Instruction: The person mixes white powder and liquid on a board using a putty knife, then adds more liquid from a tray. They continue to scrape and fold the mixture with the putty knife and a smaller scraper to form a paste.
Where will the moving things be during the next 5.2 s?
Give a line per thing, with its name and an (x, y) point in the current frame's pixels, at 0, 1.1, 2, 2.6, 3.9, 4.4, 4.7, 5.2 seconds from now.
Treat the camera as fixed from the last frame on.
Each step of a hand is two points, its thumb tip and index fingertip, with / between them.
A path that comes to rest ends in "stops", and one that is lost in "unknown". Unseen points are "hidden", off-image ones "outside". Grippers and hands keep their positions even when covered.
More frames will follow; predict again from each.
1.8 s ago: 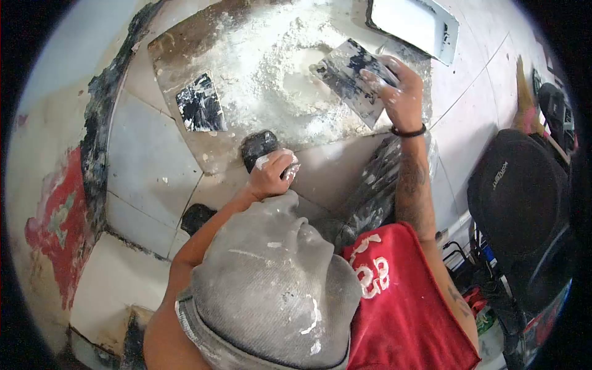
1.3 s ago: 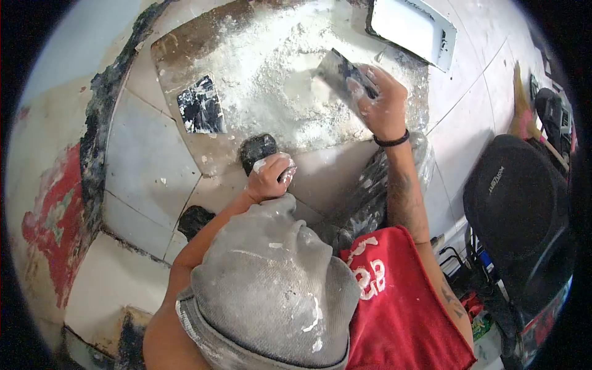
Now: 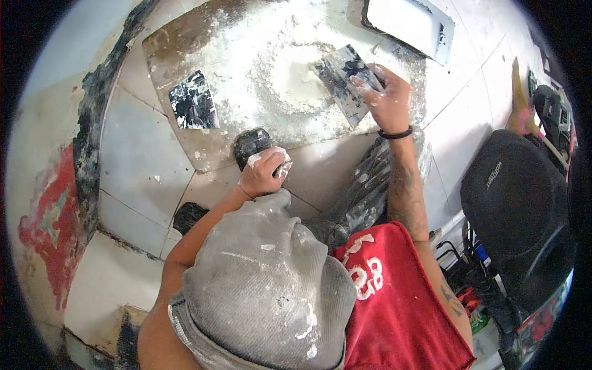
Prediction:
large metal putty knife: (349, 83) (347, 82) (352, 83) (394, 82) (370, 61) (352, 53) (336, 53) (324, 64)
right hand: (358, 81)/(366, 71) (359, 84)/(366, 70) (365, 86)/(370, 71) (407, 87)/(413, 74) (378, 62)/(380, 46) (356, 55)/(358, 40) (349, 66)/(342, 50) (337, 82)/(328, 68)

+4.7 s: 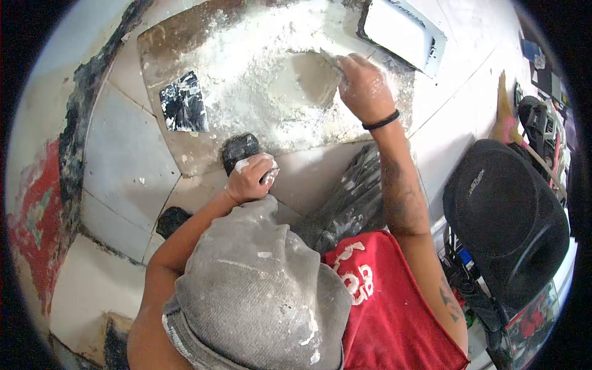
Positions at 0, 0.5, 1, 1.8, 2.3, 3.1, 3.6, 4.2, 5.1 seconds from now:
large metal putty knife: (333, 63) (320, 73) (340, 64) (327, 68) (315, 75) (316, 76) (303, 65) (298, 67) (303, 77)
right hand: (344, 76)/(338, 60) (332, 91)/(323, 77) (346, 70)/(342, 62) (343, 83)/(331, 73) (331, 89)/(317, 80) (336, 89)/(322, 79) (323, 79)/(309, 70) (318, 79)/(305, 72) (325, 85)/(304, 78)

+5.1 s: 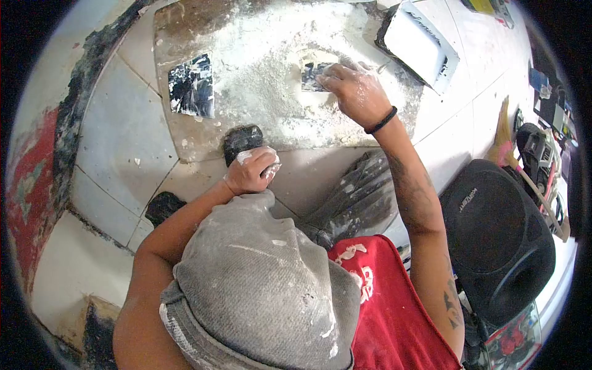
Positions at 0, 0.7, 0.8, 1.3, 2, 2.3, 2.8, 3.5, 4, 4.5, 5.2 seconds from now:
large metal putty knife: (320, 76) (316, 79) (318, 79) (315, 77) (307, 80) (301, 79) (303, 85) (301, 85) (309, 82) (315, 88) (310, 87)
right hand: (340, 87)/(321, 77) (335, 88)/(314, 80) (340, 90)/(320, 82) (336, 88)/(315, 80) (328, 89)/(308, 82) (324, 84)/(304, 81) (327, 91)/(309, 88) (321, 92)/(308, 91) (327, 89)/(320, 88) (335, 92)/(323, 91) (331, 93)/(323, 92)

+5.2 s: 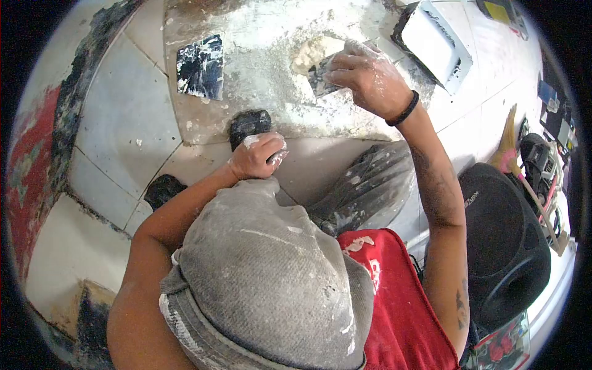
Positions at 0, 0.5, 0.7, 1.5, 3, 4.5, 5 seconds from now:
large metal putty knife: (327, 74) (348, 69) (347, 83) (335, 73) (331, 81) (342, 72) (336, 70)
right hand: (347, 82)/(339, 81) (365, 78)/(362, 66) (358, 89)/(364, 74) (351, 81)/(349, 63) (337, 85)/(338, 73) (351, 73)/(352, 56) (350, 73)/(343, 58)

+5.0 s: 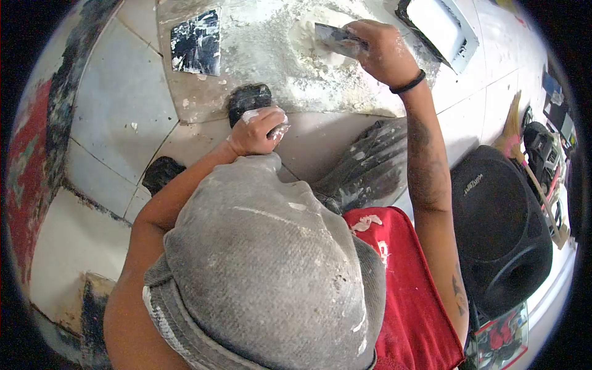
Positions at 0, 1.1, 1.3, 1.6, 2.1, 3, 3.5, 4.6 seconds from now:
large metal putty knife: (339, 41) (393, 62) (375, 59) (352, 58) (372, 45) (381, 64) (373, 64) (358, 65)
right hand: (355, 43)/(347, 28) (398, 55)/(408, 47) (381, 55)/(393, 45) (359, 71)/(365, 57) (370, 61)/(376, 45) (387, 71)/(391, 63) (382, 66)/(390, 55) (372, 52)/(382, 51)

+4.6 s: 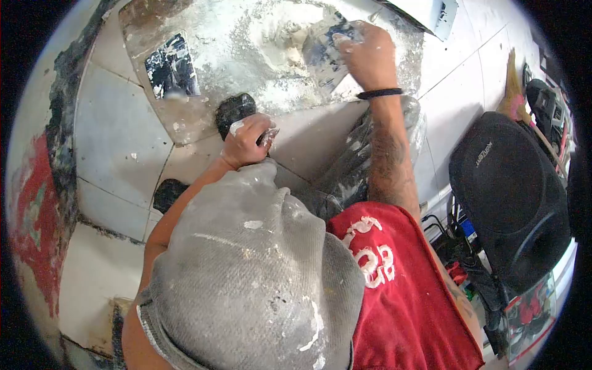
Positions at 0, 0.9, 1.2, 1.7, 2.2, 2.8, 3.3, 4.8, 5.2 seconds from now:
large metal putty knife: (330, 54) (365, 36) (366, 35) (380, 43) (349, 53) (366, 47) (350, 52) (371, 35) (363, 40)
small black plaster-stained scraper: (172, 68) (170, 66) (166, 68) (138, 87) (311, 34) (331, 42) (310, 28) (251, 52) (340, 31)
left hand: (271, 134)/(270, 123) (179, 75)/(144, 75) (171, 73)/(140, 88) (123, 82)/(121, 74) (312, 48)/(304, 30) (331, 62)/(331, 65) (312, 51)/(310, 33) (226, 69)/(234, 62) (303, 53)/(330, 36)
right hand: (340, 37)/(353, 34) (384, 30)/(377, 19) (382, 35)/(378, 24) (394, 40)/(387, 28) (358, 45)/(359, 36) (363, 51)/(367, 40) (352, 69)/(361, 46) (397, 50)/(397, 40) (366, 61)/(366, 56)

